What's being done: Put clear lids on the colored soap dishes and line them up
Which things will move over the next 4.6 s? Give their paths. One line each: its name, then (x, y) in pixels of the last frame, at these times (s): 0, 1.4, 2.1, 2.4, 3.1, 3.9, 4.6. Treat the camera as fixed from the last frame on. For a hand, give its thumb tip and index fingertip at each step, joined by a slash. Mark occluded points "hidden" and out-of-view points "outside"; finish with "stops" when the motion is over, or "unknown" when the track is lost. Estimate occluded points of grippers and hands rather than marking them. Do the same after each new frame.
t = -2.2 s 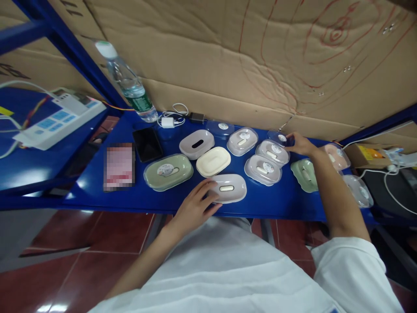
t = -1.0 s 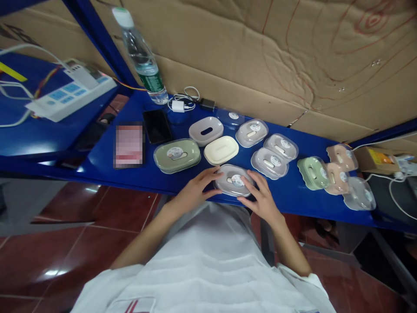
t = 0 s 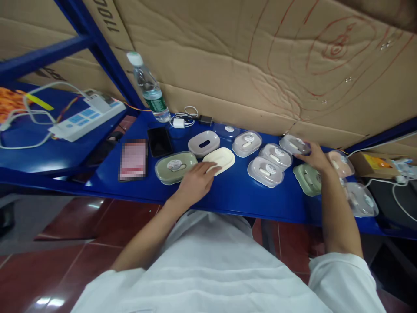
lavender soap dish: (204, 143) (231, 182) (231, 181) (233, 180) (237, 179) (238, 179) (205, 131)
clear lid: (227, 131) (227, 131) (224, 145) (232, 164) (238, 177) (239, 177) (206, 128)
left hand: (210, 174)/(221, 168) (225, 188)/(227, 185) (226, 158)/(225, 144) (226, 179)/(231, 166) (235, 193)/(241, 174) (238, 193)/(242, 176) (224, 173)/(231, 165)
right hand: (294, 153)/(302, 141) (241, 196)/(237, 186) (243, 195)/(241, 181) (244, 193)/(255, 172) (246, 192)/(247, 174) (247, 192)/(247, 176) (248, 191)/(243, 181)

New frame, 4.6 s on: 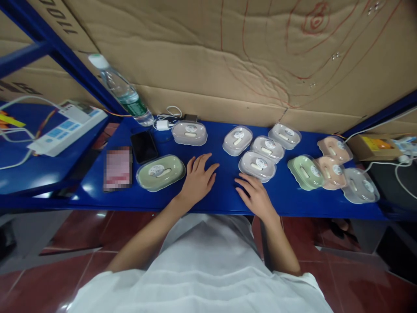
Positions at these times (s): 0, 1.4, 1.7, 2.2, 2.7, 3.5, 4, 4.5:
lavender soap dish: (190, 134) (190, 134) (190, 134) (190, 134) (190, 134) (190, 130) (195, 131) (199, 135)
lavender soap dish: (238, 141) (238, 141) (238, 141) (238, 141) (238, 141) (229, 131) (235, 131) (236, 135)
lavender soap dish: (257, 167) (228, 159) (227, 163) (227, 157) (224, 157) (228, 159) stops
green oval soap dish: (161, 173) (194, 155) (193, 155) (192, 153) (194, 149) (183, 160) stops
clear lid: (190, 131) (190, 131) (190, 131) (190, 131) (190, 131) (190, 127) (193, 127) (194, 120)
clear lid: (238, 138) (238, 138) (238, 138) (238, 138) (238, 138) (230, 129) (237, 129) hidden
clear lid: (258, 164) (228, 157) (225, 154) (223, 144) stops
clear lid: (160, 170) (193, 151) (191, 149) (191, 136) stops
left hand: (213, 173)/(219, 164) (198, 150)/(199, 144) (201, 156)/(202, 153) (203, 163)/(205, 158) (206, 154)/(208, 150) (176, 124)/(187, 121) (186, 138)/(193, 123) (195, 121)/(198, 117)
right hand: (239, 190)/(233, 180) (230, 164)/(228, 153) (231, 160)/(228, 157) (225, 170)/(223, 162) (229, 162)/(226, 156) (243, 133)/(234, 127) (246, 139)/(238, 123) unknown

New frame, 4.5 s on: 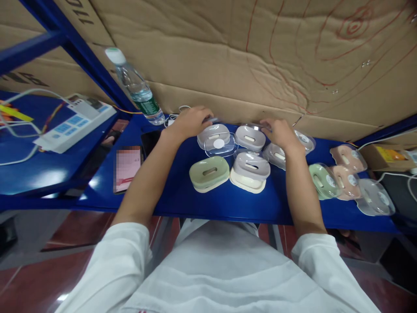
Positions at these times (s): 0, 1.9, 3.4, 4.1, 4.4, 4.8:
lavender soap dish: (212, 136) (221, 132) (210, 137) stops
lavender soap dish: (275, 156) (275, 156) (281, 148) (230, 126) (225, 130) (223, 131)
green oval soap dish: (209, 172) (209, 172) (210, 157) (196, 160) stops
clear lid: (276, 153) (276, 153) (283, 144) (232, 120) (251, 125) (250, 127)
left hand: (209, 122)/(212, 119) (216, 134)/(225, 130) (216, 176)/(225, 167) (219, 135)/(217, 120) (220, 136)/(213, 117) (223, 144)/(214, 116)

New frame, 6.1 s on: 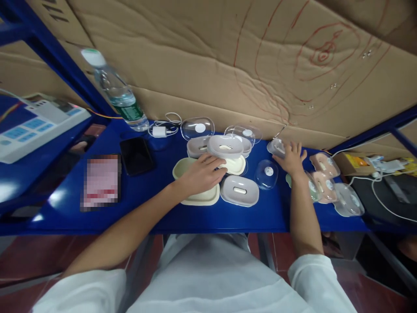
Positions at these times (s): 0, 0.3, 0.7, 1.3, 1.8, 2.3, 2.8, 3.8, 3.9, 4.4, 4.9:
lavender soap dish: (278, 148) (280, 149) (278, 145) (226, 146) (221, 148) (212, 145) (227, 129) stops
green scalloped soap dish: (311, 188) (311, 188) (311, 188) (311, 188) (311, 188) (311, 188) (311, 188) (300, 185) (299, 185) (284, 177) (278, 165)
clear lid: (278, 145) (281, 146) (279, 142) (230, 140) (243, 122) (290, 173) (290, 173) (290, 173) (290, 173) (290, 173) hidden
clear lid: (313, 186) (313, 186) (313, 186) (313, 186) (313, 186) (313, 186) (313, 186) (302, 183) (300, 182) (284, 174) (279, 160)
cream soap dish tray: hidden hidden hidden hidden hidden hidden (208, 149) (192, 142) stops
left hand: (222, 172)/(224, 171) (221, 171)/(224, 171) (221, 169)/(223, 169) (226, 167)/(210, 125) (222, 166)/(211, 128) (217, 157)/(204, 125) (215, 158)/(203, 123) (219, 160)/(221, 143) (217, 159)/(218, 143) (217, 160)/(222, 148) (216, 160)/(221, 150)
right hand: (274, 152)/(283, 140) (274, 151)/(287, 143) (275, 147)/(283, 142) (236, 159)/(236, 133) (245, 134)/(243, 117) (221, 152)/(213, 140) (239, 133)/(233, 134) unknown

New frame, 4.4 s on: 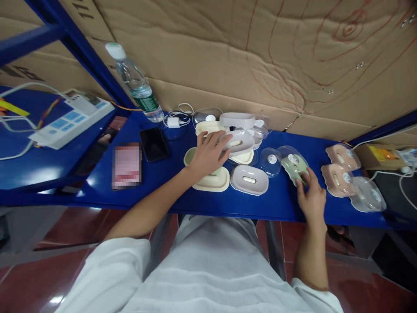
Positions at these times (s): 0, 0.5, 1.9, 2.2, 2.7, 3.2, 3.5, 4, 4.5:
green scalloped soap dish: (295, 168) (289, 154) (279, 153) stops
peach soap dish: (338, 180) (338, 180) (301, 147) (235, 147) (239, 144) (232, 139) (240, 149) (291, 125) (282, 130)
clear lid: (296, 163) (291, 148) (294, 146) stops
clear lid: (339, 178) (339, 178) (309, 147) (241, 147) (280, 132) (277, 145) stops
cream soap dish tray: hidden hidden hidden hidden hidden hidden hidden (237, 134) (211, 124)
left hand: (227, 149)/(232, 138) (227, 149)/(231, 140) (236, 157)/(239, 146) (236, 162)/(233, 124) (229, 156)/(226, 126) (208, 133)/(216, 123) (233, 158)/(229, 127) (223, 138)/(218, 124) (210, 127)/(198, 108)
right hand: (297, 181)/(306, 169) (296, 158)/(298, 147) (302, 160)/(314, 142) (241, 170)/(248, 145) (281, 144)/(286, 133) (271, 146)/(268, 137) (241, 170)/(238, 152) (278, 147)/(275, 137) (287, 139)/(289, 133)

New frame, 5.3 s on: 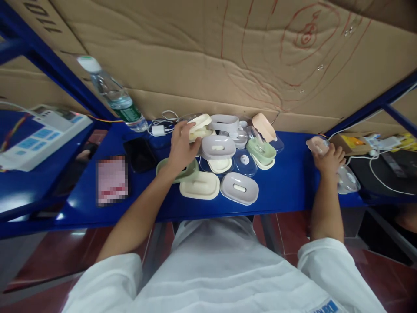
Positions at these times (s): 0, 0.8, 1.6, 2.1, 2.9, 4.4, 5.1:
peach soap dish: (318, 146) (260, 102) (202, 132) (225, 106) (223, 115) hidden (226, 117)
gray scalloped soap dish: (347, 180) (347, 180) (347, 180) (347, 180) (347, 180) (209, 131) (215, 137)
clear lid: (319, 144) (268, 97) (227, 117) hidden hidden hidden hidden
clear lid: (349, 178) (349, 178) (349, 178) (349, 178) (349, 178) (209, 121) (248, 124)
cream soap dish tray: hidden hidden hidden (205, 134) (228, 106) (232, 102) (232, 102)
left hand: (205, 140)/(196, 126) (205, 144)/(181, 107) (199, 141)/(186, 114) (208, 147)/(189, 114) (201, 137)/(197, 119) (199, 139)/(191, 116) (209, 144)/(198, 119)
right hand: (311, 154)/(326, 146) (275, 112)/(278, 100) (218, 132)/(210, 124) (231, 114)/(228, 107) (231, 118)/(229, 105) (219, 129)/(212, 106) (246, 112)/(241, 101)

